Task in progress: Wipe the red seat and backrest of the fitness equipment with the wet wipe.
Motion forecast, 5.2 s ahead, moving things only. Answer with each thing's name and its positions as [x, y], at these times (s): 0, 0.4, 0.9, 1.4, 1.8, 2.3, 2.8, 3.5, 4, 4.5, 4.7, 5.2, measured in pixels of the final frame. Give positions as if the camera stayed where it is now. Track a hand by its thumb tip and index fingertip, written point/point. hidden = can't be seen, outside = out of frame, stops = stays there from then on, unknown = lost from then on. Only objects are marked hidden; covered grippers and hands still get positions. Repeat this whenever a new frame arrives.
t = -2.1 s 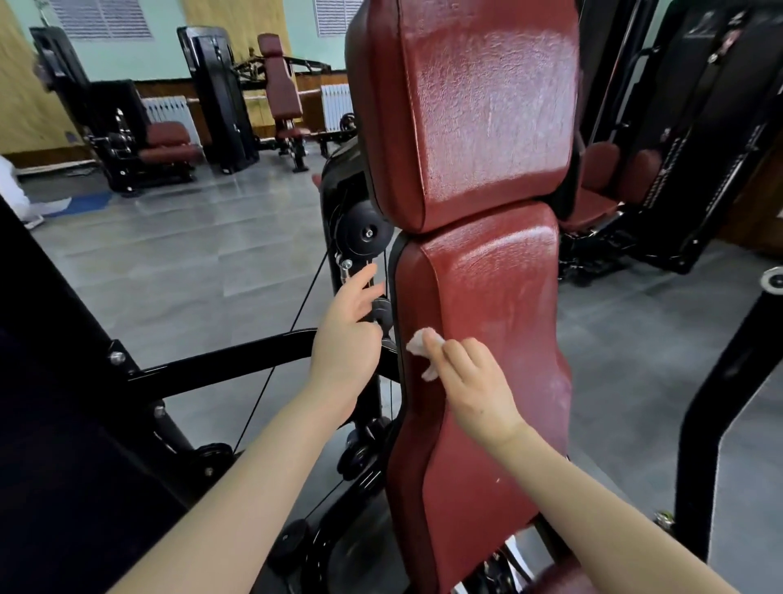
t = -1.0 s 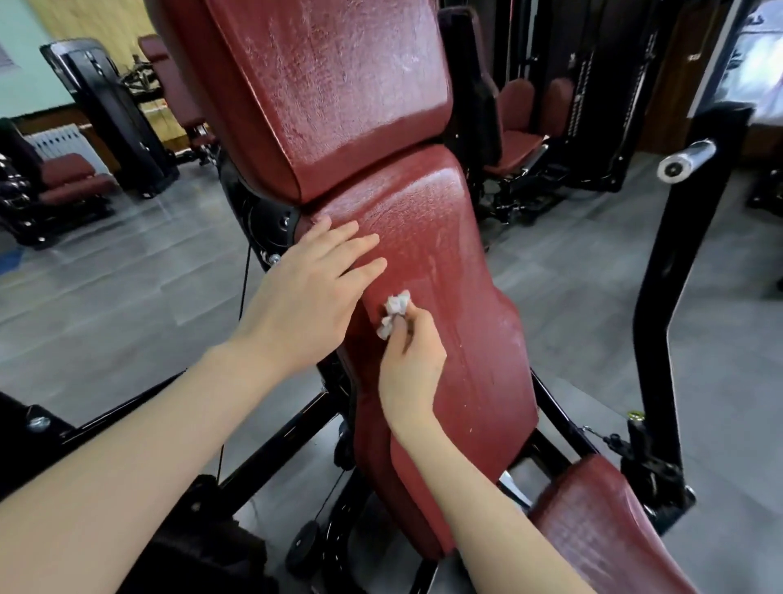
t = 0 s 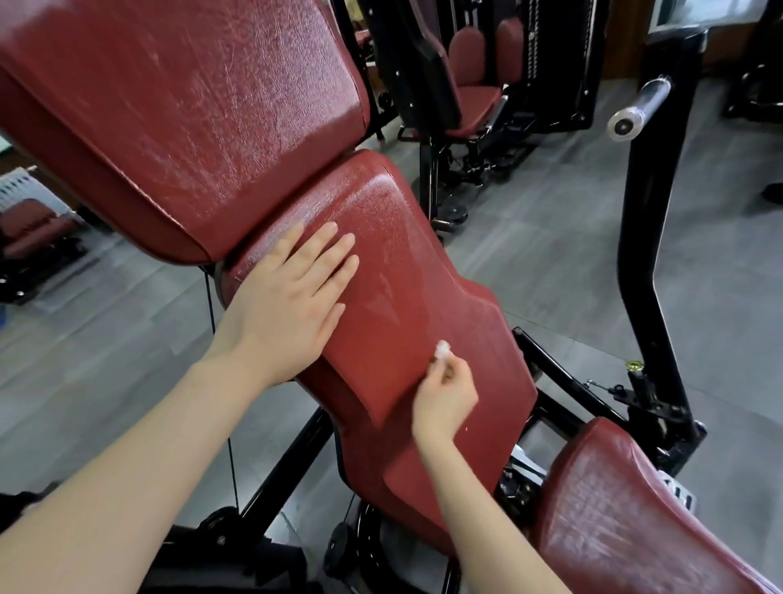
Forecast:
white wet wipe: [442, 350] [425, 314] [464, 285] [448, 245] [472, 290] [498, 299] [501, 306] [511, 309] [450, 294] [457, 316] [455, 325] [487, 404]
left hand: [342, 297]/[341, 251] [330, 267]/[345, 232] [343, 255]/[353, 215] [344, 253]/[354, 217] [367, 261]/[376, 227] [394, 288]/[402, 254] [394, 285]/[404, 252] [418, 344]/[419, 293] [411, 395]/[410, 337] [425, 416]/[408, 368] [432, 444]/[413, 394] [447, 515]/[425, 471]
right hand: [449, 345]/[432, 357] [429, 315]/[418, 320] [469, 286]/[457, 282] [459, 249]/[442, 252] [476, 286]/[464, 297] [500, 295]/[492, 294] [502, 302]/[494, 303] [515, 300]/[509, 306] [459, 297]/[449, 295] [461, 306]/[459, 311] [458, 324]/[456, 321] [491, 396]/[473, 395]

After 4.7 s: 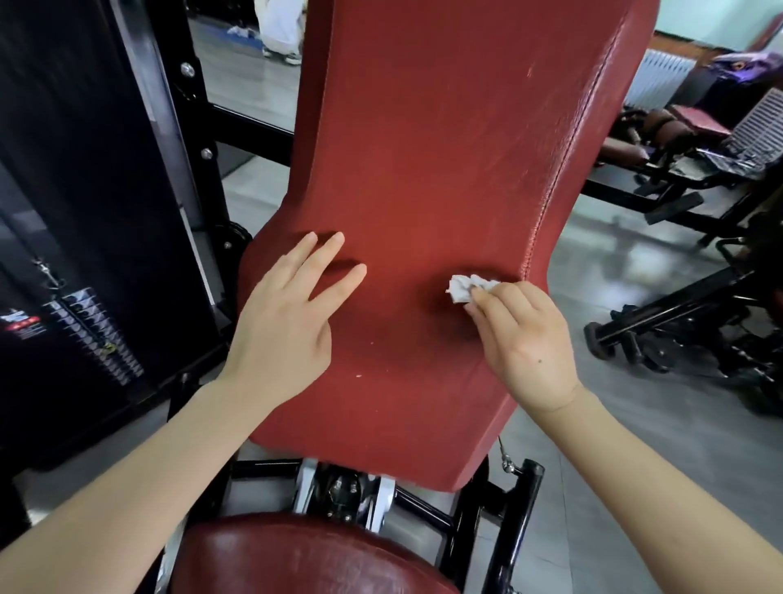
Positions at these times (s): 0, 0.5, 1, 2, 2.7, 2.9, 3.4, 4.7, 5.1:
white wet wipe: [469, 288] [397, 395] [366, 343] [299, 267] [249, 365] [245, 348] [264, 353] [515, 330] [451, 440]
left hand: [310, 314]/[356, 264] [258, 382]/[291, 337] [238, 408]/[256, 351] [201, 411]/[214, 350] [172, 398]/[207, 349] [172, 386]/[206, 336] [223, 328]/[247, 270] [277, 373]/[242, 327] [273, 377]/[243, 334]
right hand: [472, 291]/[475, 287] [407, 393]/[403, 375] [373, 348]/[368, 333] [306, 264]/[307, 261] [260, 356]/[258, 353] [257, 347]/[256, 345] [288, 360]/[266, 338] [526, 359]/[527, 328] [443, 455]/[448, 428]

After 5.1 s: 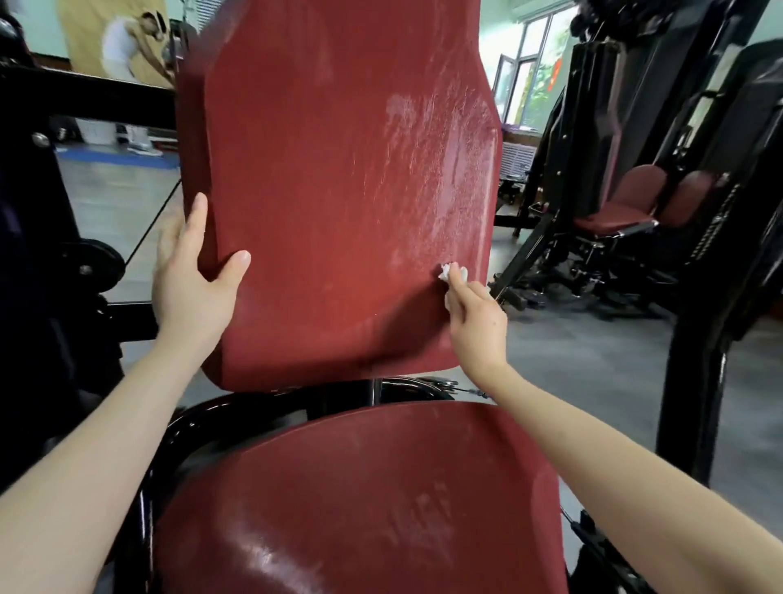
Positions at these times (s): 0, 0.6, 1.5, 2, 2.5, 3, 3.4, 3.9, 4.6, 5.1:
white wet wipe: [454, 274] [211, 335] [355, 343] [342, 347] [305, 366] [462, 355] [470, 348] [442, 335] [467, 168] [484, 226]
left hand: [244, 250]/[194, 190] [242, 255]/[185, 195] [238, 253]/[177, 196] [227, 283]/[230, 240] [236, 312]/[252, 272] [313, 315]/[339, 290] [355, 316]/[381, 274] [350, 320]/[376, 276] [383, 282]/[414, 210] [364, 285]/[391, 222]
right hand: [453, 294]/[446, 266] [231, 349]/[206, 334] [363, 351]/[358, 350] [352, 339]/[353, 342] [305, 372]/[318, 359] [461, 368]/[470, 358] [481, 371]/[477, 352] [450, 320]/[449, 326] [477, 161]/[476, 158] [492, 227]/[472, 241]

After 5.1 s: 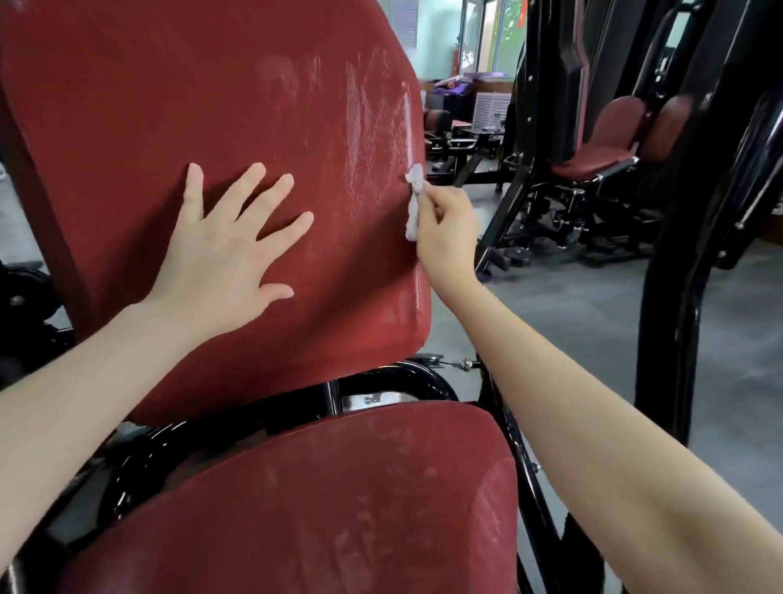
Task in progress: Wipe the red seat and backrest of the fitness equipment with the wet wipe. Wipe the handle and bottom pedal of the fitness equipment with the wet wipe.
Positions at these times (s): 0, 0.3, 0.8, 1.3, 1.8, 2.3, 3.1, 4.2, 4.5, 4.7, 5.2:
white wet wipe: [415, 200] [428, 300] [456, 398] outside hidden hidden outside outside outside outside outside
left hand: [283, 288]/[299, 211] [274, 282]/[299, 210] [235, 298]/[286, 255] outside/[380, 514] outside unknown
right hand: [425, 199]/[404, 219] [433, 314]/[420, 322] [477, 418]/[454, 404] outside unknown

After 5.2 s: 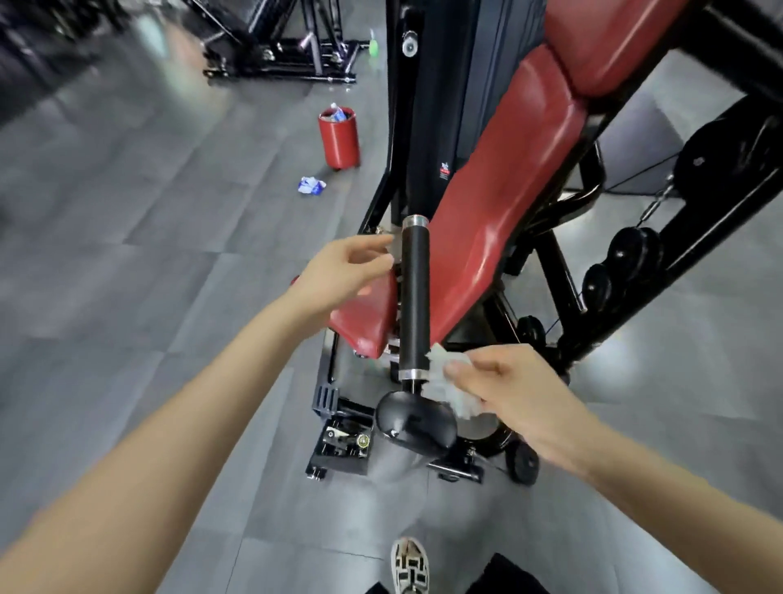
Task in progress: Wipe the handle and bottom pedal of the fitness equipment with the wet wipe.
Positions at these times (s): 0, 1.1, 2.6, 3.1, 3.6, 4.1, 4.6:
white wet wipe: [449, 380] [503, 401] [456, 404] [485, 464] [393, 591] [328, 472] [398, 427]
left hand: [392, 260]/[398, 237] [404, 415]/[384, 394] [407, 412]/[374, 395] [402, 458]/[393, 444] [396, 591]/[379, 570] [321, 466]/[318, 472] [403, 437]/[384, 395]
right hand: [437, 362]/[481, 405] [509, 376]/[483, 396] [462, 401]/[447, 407] [485, 450]/[492, 478] [391, 591]/[379, 590] [434, 493]/[424, 495] [427, 410]/[412, 410]

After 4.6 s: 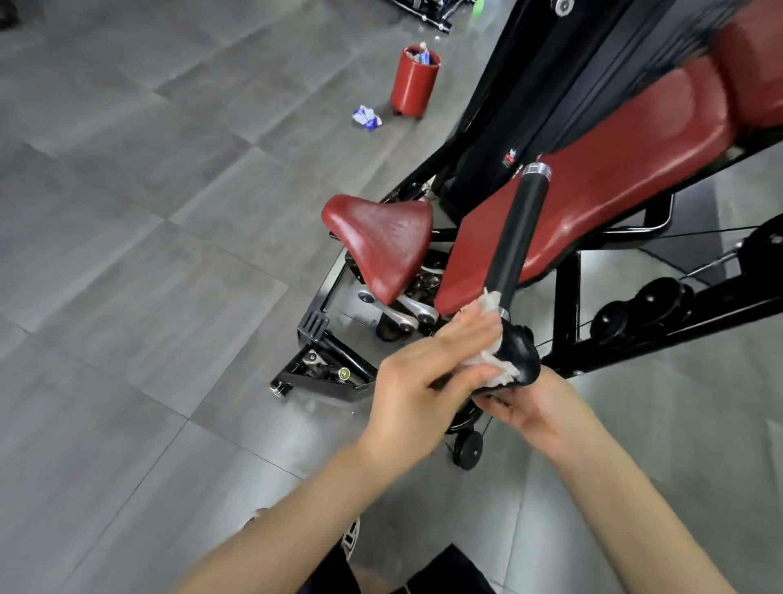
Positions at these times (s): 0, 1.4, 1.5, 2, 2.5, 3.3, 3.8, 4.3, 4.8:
white wet wipe: [492, 347] [418, 368] [405, 373] [389, 379] [334, 342] [411, 352] [387, 366] [367, 372] [343, 385]
left hand: [492, 357]/[489, 312] [423, 375]/[426, 338] [411, 379]/[416, 347] [397, 378]/[407, 359] [343, 342]/[342, 337] [310, 291]/[314, 294] [318, 293]/[324, 297] [299, 299]/[304, 300] [281, 307]/[285, 308]
right hand: [481, 353]/[466, 348] [423, 419]/[428, 404] [422, 422]/[427, 408] [415, 419]/[404, 406] [342, 371]/[344, 360] [412, 351]/[414, 373] [380, 377]/[375, 386] [368, 387]/[367, 381] [349, 386]/[350, 392]

